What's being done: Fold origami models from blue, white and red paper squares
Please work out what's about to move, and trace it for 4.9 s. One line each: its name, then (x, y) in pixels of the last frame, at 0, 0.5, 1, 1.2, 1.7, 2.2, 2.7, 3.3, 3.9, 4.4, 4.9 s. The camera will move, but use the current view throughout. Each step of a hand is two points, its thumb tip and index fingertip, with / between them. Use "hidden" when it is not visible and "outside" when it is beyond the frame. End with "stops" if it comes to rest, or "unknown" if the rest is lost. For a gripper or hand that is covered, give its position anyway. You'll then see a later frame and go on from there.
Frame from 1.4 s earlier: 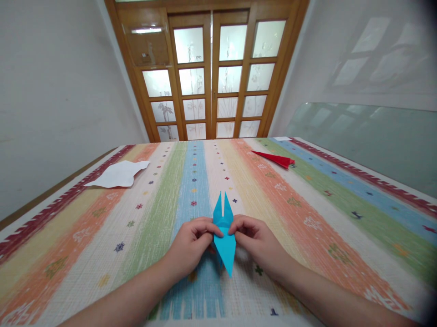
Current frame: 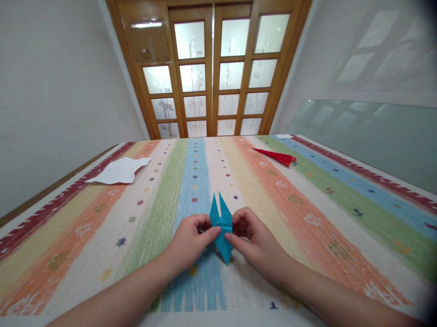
blue paper origami crane: (223, 228) (224, 231) (223, 235) (227, 227) (227, 234) (229, 225) (228, 227) (233, 234) (233, 263) (233, 263) (233, 253)
left hand: (222, 229)/(220, 234) (225, 231)/(221, 235) (227, 235)/(225, 236) (224, 231)/(222, 233) (223, 234)/(215, 239) (221, 226)/(211, 232) (224, 232)/(221, 242) (214, 215)/(213, 225) (219, 228)/(219, 225) (217, 236)/(212, 230) (213, 227)/(217, 222)
right hand: (226, 233)/(231, 226) (224, 229)/(232, 241) (224, 233)/(232, 244) (228, 226)/(235, 237) (225, 233)/(225, 237) (229, 223)/(229, 226) (228, 226)/(228, 227) (229, 224)/(227, 229) (229, 255)/(229, 264) (227, 255)/(231, 263) (225, 239)/(226, 247)

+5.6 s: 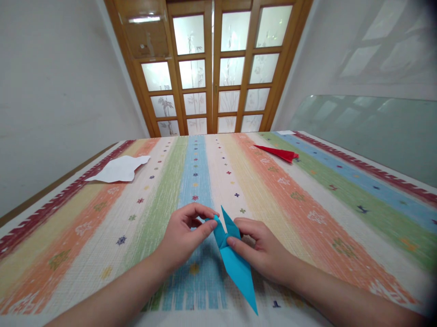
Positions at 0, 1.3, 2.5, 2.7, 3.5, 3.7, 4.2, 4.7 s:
blue paper origami crane: (233, 253) (234, 246) (230, 266) stops
left hand: (216, 221)/(214, 219) (212, 208)/(215, 214) (218, 235)/(225, 236) (218, 235)/(225, 238) (221, 235)/(226, 238) (219, 236)/(227, 240) (219, 235)/(224, 236) (225, 237)/(227, 238)
right hand: (226, 239)/(238, 251) (226, 231)/(221, 234) (224, 239)/(225, 245) stops

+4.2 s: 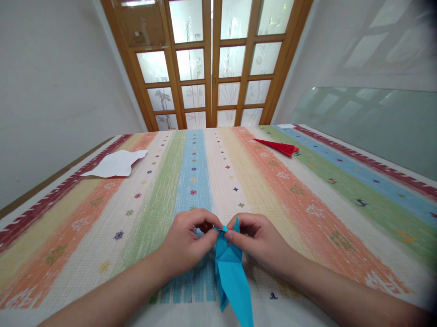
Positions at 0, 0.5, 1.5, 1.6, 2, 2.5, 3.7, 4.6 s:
blue paper origami crane: (230, 262) (229, 260) (231, 256) (229, 255) (224, 254) (219, 252) (216, 255) (217, 256)
left hand: (217, 229)/(222, 231) (223, 232)/(225, 233) (223, 224)/(223, 227) (223, 224)/(222, 228) (221, 221)/(221, 228) (222, 222)/(221, 224) (224, 231)/(225, 229) (223, 226)/(224, 225)
right hand: (222, 234)/(228, 241) (222, 232)/(226, 239) (225, 223)/(227, 231) (225, 223)/(228, 231) (225, 223)/(229, 231) (224, 224)/(225, 228) (228, 230)/(227, 232) (226, 231)/(225, 233)

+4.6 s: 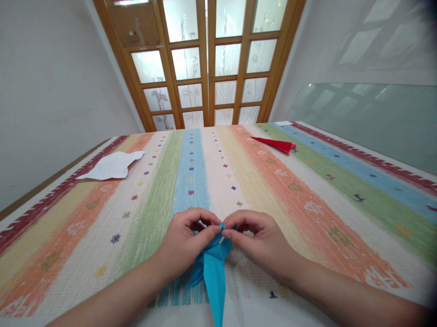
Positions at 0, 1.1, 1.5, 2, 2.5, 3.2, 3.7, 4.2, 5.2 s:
blue paper origami crane: (214, 257) (214, 249) (213, 256) (211, 242) (213, 246) (221, 234) (225, 229) (229, 226) (242, 238)
left hand: (221, 226)/(221, 225) (216, 213)/(217, 213) (222, 222)/(220, 227) (211, 205)/(208, 213) (217, 215)/(209, 224) (199, 201)/(200, 195) (233, 253)/(224, 232) (219, 234)/(225, 223) (236, 254)/(244, 248)
right hand: (223, 232)/(223, 233) (225, 221)/(233, 213) (220, 228)/(226, 216) (218, 224)/(218, 224) (219, 225)/(228, 238) (223, 220)/(223, 214) (232, 212)/(236, 203) (233, 217)/(231, 197) (236, 202)/(236, 215)

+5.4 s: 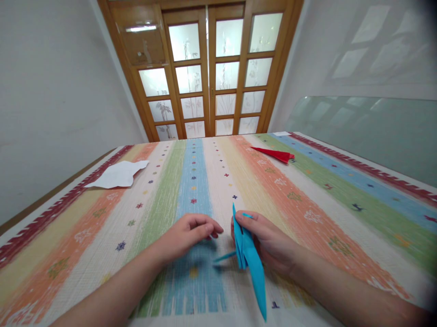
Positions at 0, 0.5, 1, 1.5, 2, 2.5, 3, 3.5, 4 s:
blue paper origami crane: (245, 249) (242, 273) (240, 267) (243, 268) (244, 266) (229, 240) (229, 251) (235, 226) (230, 225)
left hand: (219, 231)/(225, 234) (224, 238)/(224, 234) (221, 238)/(225, 240) (221, 239)/(225, 243) (227, 240)/(225, 244) (211, 219)/(212, 225) (209, 236)/(217, 240) (212, 218)/(217, 221) (223, 228)/(216, 243)
right hand: (233, 216)/(236, 231) (225, 244)/(229, 254) (224, 237)/(224, 238) (224, 237)/(224, 239) (224, 234)/(226, 238) (242, 204)/(231, 208) (224, 225)/(218, 224) (233, 212)/(233, 204) (237, 205)/(239, 211)

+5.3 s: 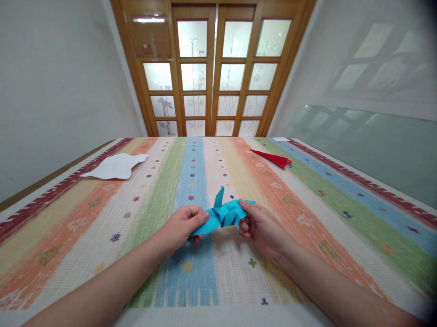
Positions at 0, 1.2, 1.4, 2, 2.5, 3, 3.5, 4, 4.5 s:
blue paper origami crane: (223, 215) (220, 211) (222, 216) (232, 209) (253, 169) (248, 159) (243, 151) stops
left hand: (212, 212)/(202, 227) (214, 215)/(208, 227) (207, 207)/(211, 221) (200, 217)/(200, 205) (201, 218)/(202, 206) (202, 220)/(205, 208) (203, 221)/(206, 208) (203, 220)/(206, 207) (205, 219)/(204, 202)
right hand: (238, 199)/(241, 214) (226, 212)/(227, 213) (228, 208)/(229, 210) (239, 202)/(240, 205) (258, 166)/(258, 165) unknown

